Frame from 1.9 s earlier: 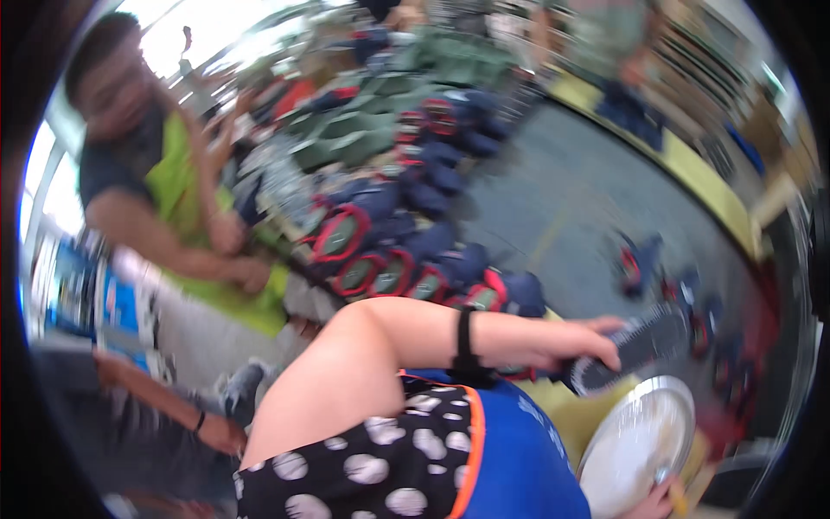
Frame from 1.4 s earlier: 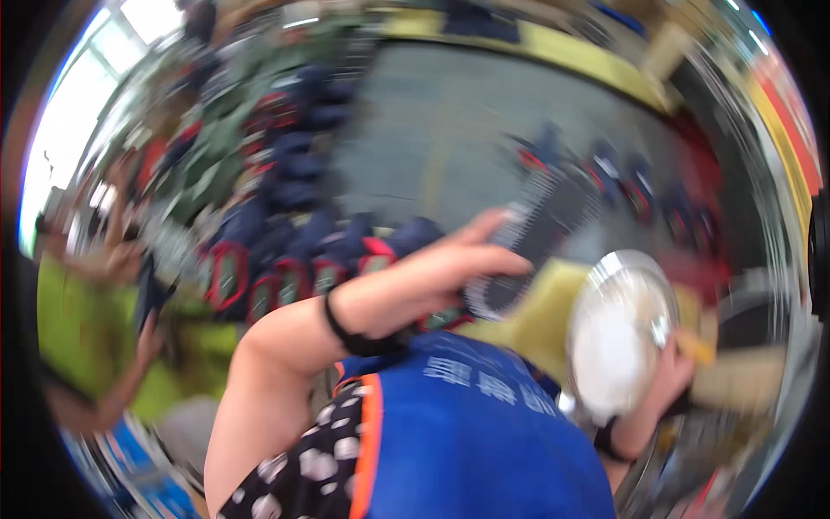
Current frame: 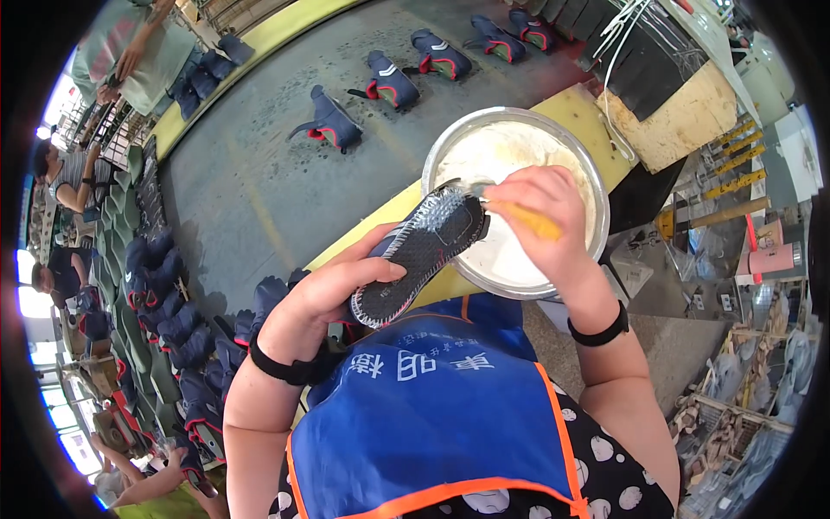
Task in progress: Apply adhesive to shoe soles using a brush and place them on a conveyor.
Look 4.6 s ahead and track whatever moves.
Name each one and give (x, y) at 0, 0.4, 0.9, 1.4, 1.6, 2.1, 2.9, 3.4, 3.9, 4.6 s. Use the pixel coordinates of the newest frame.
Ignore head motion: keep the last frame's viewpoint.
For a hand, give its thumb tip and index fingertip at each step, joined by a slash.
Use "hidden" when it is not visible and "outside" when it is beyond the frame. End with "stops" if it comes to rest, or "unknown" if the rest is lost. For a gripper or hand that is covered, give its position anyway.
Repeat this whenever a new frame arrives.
navy shoe with red trim: (420, 254) (417, 258) (415, 245) (416, 246) (417, 252) (320, 181) (321, 130) stops
navy shoe with red trim: (268, 305) (268, 305) (268, 305) (268, 305) (268, 305) (268, 305) (268, 305) (268, 305) (284, 317) (264, 326)
yellow-handled glue brush: (511, 210) (534, 198) (533, 197) (537, 180) (549, 186) (611, 177) (627, 178) (596, 151) (564, 147) (574, 182)
left hand: (401, 265)/(418, 232) (394, 281)/(411, 232) (403, 287)/(402, 214) (400, 292)/(401, 212) (395, 295)/(406, 219) (299, 183)/(331, 191) (275, 171)/(266, 171) (317, 342)/(253, 309) (294, 336)/(261, 304) (269, 352)/(240, 318)
right hand: (492, 221)/(486, 210) (505, 192)/(516, 191) (509, 183)/(517, 194) (513, 173)/(524, 179) (517, 174)/(529, 175) (598, 166)/(603, 163) (625, 165)/(619, 166) (601, 141)/(596, 130) (552, 130)/(557, 130) (558, 178)/(560, 166)

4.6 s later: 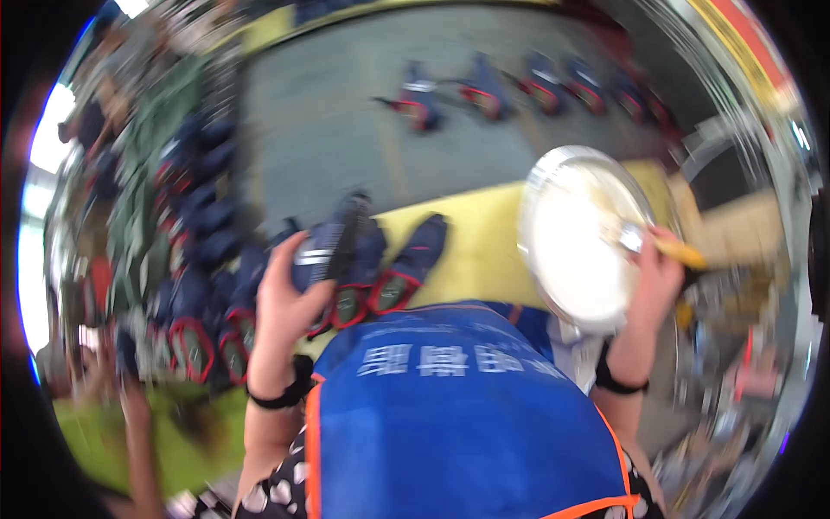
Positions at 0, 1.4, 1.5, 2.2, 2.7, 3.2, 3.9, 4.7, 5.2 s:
navy shoe with red trim: (331, 252) (575, 265) (574, 269) (564, 256) (558, 252) (546, 258) (376, 111) (380, 105) (380, 105)
yellow-handled glue brush: (655, 244) (624, 266) (620, 272) (628, 254) (616, 261) (617, 247) (668, 252) (667, 222) (678, 234)
left hand: (323, 281)/(305, 232) (512, 271)/(520, 240) (512, 271)/(520, 242) (505, 268)/(518, 224) (501, 270)/(519, 216) (493, 263)/(509, 229) (387, 125)/(358, 102) (297, 159)/(295, 166) (198, 160)/(198, 167)
right hand: (645, 236)/(649, 227) (613, 254)/(623, 246) (608, 257)/(618, 250) (618, 238)/(618, 249) (607, 245)/(610, 258) (602, 242)/(614, 238) (664, 242)/(667, 240) (663, 210)/(659, 204) (677, 223)/(678, 216)

